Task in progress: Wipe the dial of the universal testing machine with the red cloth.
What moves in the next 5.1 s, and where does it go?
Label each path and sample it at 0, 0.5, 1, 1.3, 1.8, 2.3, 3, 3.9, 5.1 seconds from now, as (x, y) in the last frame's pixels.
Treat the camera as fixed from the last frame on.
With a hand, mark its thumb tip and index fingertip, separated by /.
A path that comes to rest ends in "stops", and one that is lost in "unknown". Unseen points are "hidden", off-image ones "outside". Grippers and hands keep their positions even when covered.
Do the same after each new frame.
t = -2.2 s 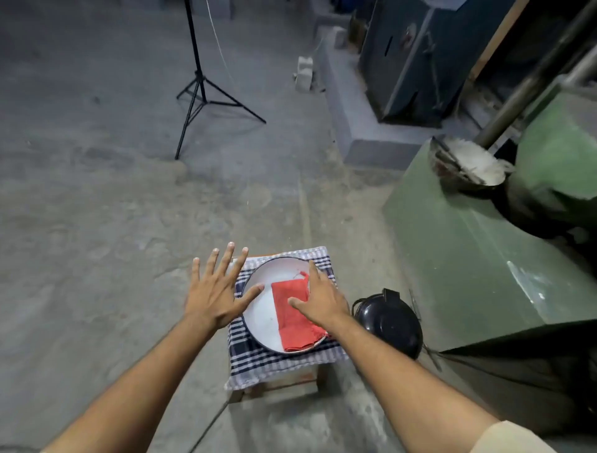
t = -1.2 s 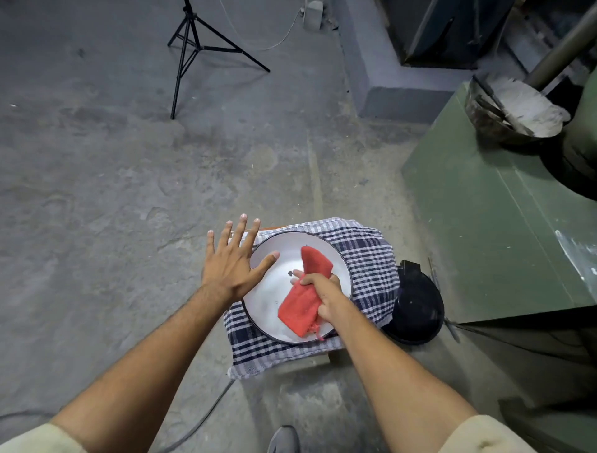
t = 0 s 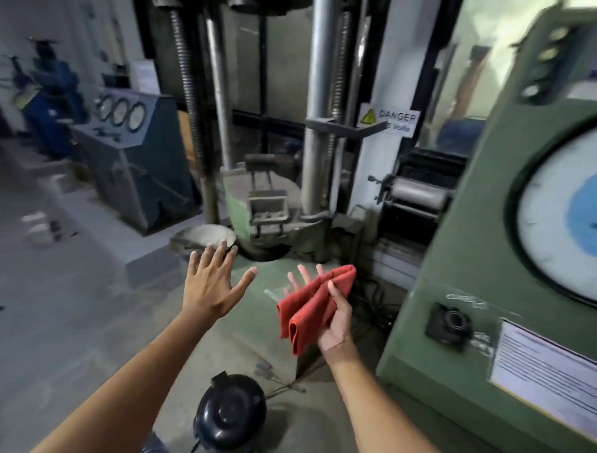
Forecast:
red cloth: (313, 305) (507, 286) outside outside outside outside outside outside outside
left hand: (254, 268)/(234, 244) (472, 236)/(428, 203) outside/(582, 183) outside outside outside outside outside outside
right hand: (322, 282)/(311, 268) (535, 263)/(503, 248) outside outside outside outside outside outside outside

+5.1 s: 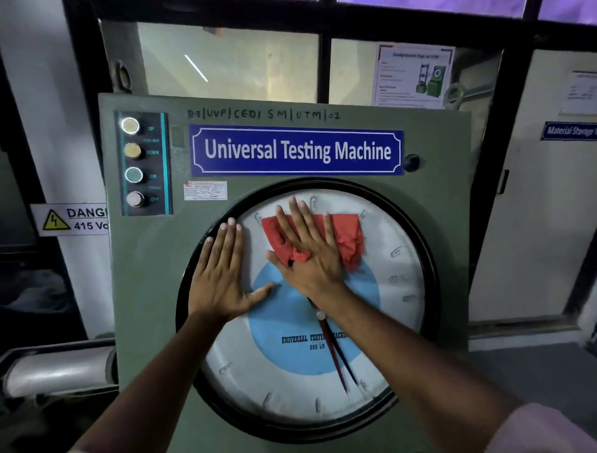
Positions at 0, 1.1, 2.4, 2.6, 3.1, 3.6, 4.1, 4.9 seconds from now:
red cloth: (314, 240) (319, 237) (385, 262) (338, 241) (403, 282) (354, 239) (405, 296) (398, 267)
left hand: (270, 277)/(232, 226) (275, 283)/(231, 226) (284, 275)/(250, 210) stops
right hand: (273, 256)/(286, 214) (278, 236)/(296, 200) (347, 228)/(388, 217) (291, 236)/(319, 202) (379, 256)/(412, 247) (325, 236)/(348, 203) (380, 263)/(419, 262) (368, 230)/(412, 229)

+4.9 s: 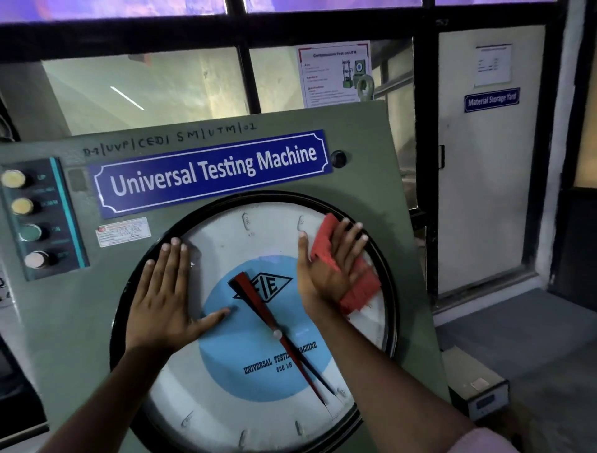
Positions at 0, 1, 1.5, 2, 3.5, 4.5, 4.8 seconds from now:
red cloth: (343, 265) (286, 278) (259, 248) (274, 239) (277, 212) (362, 243) (282, 209)
right hand: (306, 236)/(350, 224) (247, 292)/(256, 249) (220, 265)/(231, 222) (230, 232)/(255, 196) (223, 202)/(239, 169) (326, 216)/(350, 204) (232, 201)/(249, 176)

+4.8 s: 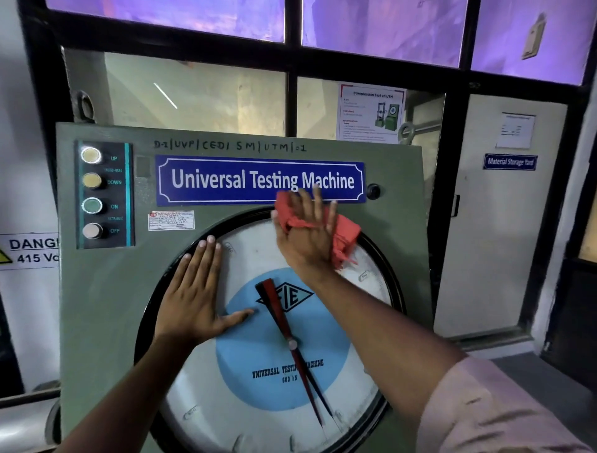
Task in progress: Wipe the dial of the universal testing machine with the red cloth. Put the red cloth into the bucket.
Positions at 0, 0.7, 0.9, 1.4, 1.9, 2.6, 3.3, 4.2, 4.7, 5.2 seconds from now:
red cloth: (319, 227) (380, 263) (385, 301) (312, 288) (337, 269) (10, 428) hidden hidden hidden hidden
left hand: (251, 305)/(212, 243) (253, 306)/(213, 242) (252, 307)/(213, 242) (253, 307)/(214, 244) (275, 292)/(227, 225) outside unknown
right hand: (277, 212)/(293, 191) (356, 248)/(382, 231) (363, 274)/(392, 262) (277, 288)/(284, 254) (324, 261)/(330, 223) outside unknown

